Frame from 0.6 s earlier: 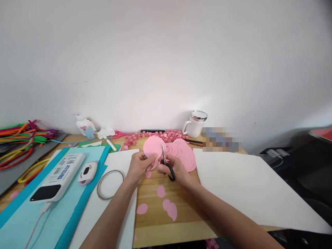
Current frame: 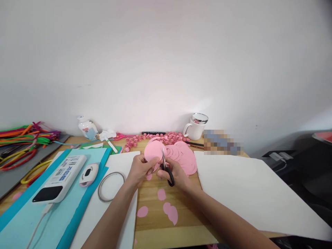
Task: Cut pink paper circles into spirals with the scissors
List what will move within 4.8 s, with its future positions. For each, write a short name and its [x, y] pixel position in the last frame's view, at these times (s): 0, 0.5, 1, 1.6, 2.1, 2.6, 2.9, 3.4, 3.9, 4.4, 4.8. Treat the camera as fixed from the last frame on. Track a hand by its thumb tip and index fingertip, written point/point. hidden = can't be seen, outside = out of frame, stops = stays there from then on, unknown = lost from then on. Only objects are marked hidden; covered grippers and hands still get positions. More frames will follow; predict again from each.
left hand: [162, 159]/[153, 168] [160, 158]/[152, 165] [157, 153]/[152, 162] [161, 158]/[154, 166] [157, 154]/[151, 162] [158, 157]/[151, 165] [159, 159]/[152, 166] [159, 158]/[151, 163] stops
right hand: [156, 175]/[159, 167] [157, 171]/[161, 166] [156, 172]/[160, 170] [158, 170]/[162, 164] [159, 168]/[161, 161] [155, 175]/[158, 165] [157, 175]/[160, 162] [156, 173]/[160, 163] [155, 174]/[157, 162] [155, 172]/[159, 159] [155, 172]/[159, 159]

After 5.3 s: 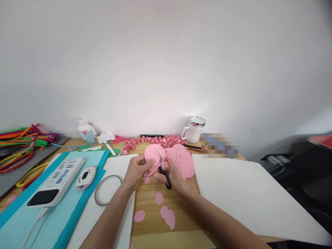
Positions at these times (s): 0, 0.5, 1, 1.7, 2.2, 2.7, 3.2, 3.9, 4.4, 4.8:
left hand: [157, 161]/[150, 167] [157, 160]/[151, 165] [154, 157]/[149, 163] [159, 163]/[152, 169] [156, 159]/[150, 164] [151, 153]/[147, 161] [157, 160]/[150, 166] [157, 160]/[151, 164] [154, 158]/[150, 161] [153, 156]/[150, 162]

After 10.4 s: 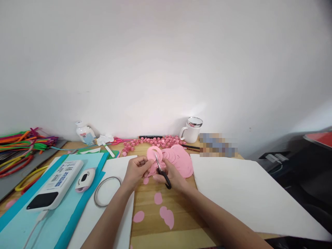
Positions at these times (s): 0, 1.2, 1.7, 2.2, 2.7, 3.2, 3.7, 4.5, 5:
black-handled scissors: [161, 171] [161, 171] [168, 165] [176, 157] [167, 165] [167, 165] [169, 163] [170, 162] [171, 161]
pink paper circle: hidden hidden [148, 166] [148, 166] [148, 166] [148, 164] [151, 165] [153, 167] [150, 158]
left hand: [155, 162]/[149, 169] [151, 156]/[148, 161] [147, 155]/[146, 157] [150, 171]/[152, 161] [150, 172]/[152, 170] [152, 172]/[152, 175] [153, 174]/[154, 176] [151, 175]/[154, 176] [147, 155]/[145, 159]
right hand: [151, 181]/[154, 162] [151, 178]/[153, 162] [158, 165]/[162, 157] [168, 153]/[171, 151] [157, 165]/[159, 161] [157, 164]/[160, 159] [158, 162]/[162, 158] stops

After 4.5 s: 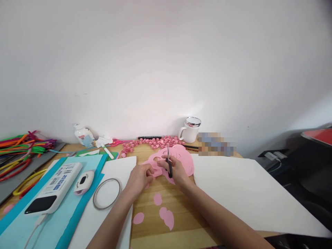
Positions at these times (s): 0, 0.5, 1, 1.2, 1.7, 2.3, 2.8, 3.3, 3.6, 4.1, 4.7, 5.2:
black-handled scissors: [169, 163] [170, 161] [160, 172] [158, 176] [160, 174] [161, 173] [163, 173] stops
pink paper circle: [151, 167] [148, 159] [137, 153] [138, 153] [141, 154] [141, 154] [145, 155] stops
left hand: [151, 176]/[154, 177] [146, 156]/[144, 159] [146, 155]/[148, 166] [148, 155]/[149, 168] [152, 160]/[151, 174] [153, 160]/[151, 174] [154, 162]/[150, 178] [154, 163]/[148, 177] [154, 161]/[145, 175] [153, 160]/[149, 173] [156, 163]/[146, 176] [154, 162]/[145, 175]
right hand: [159, 162]/[162, 158] [159, 161]/[163, 157] [152, 179]/[153, 171] [150, 187]/[153, 177] [151, 179]/[152, 175] [150, 179]/[154, 175] [151, 178]/[157, 173] [152, 177]/[157, 173] [153, 175]/[157, 173] [151, 177]/[158, 176] [152, 176]/[158, 169] [154, 173]/[158, 171]

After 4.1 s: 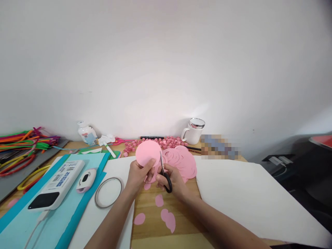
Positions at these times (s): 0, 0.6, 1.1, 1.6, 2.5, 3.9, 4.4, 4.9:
right hand: [153, 177]/[160, 177] [155, 176]/[160, 170] [156, 174]/[160, 172] [154, 177]/[159, 173] [157, 172]/[162, 170] [156, 176]/[160, 168] [157, 173]/[161, 171] [153, 177]/[159, 175]

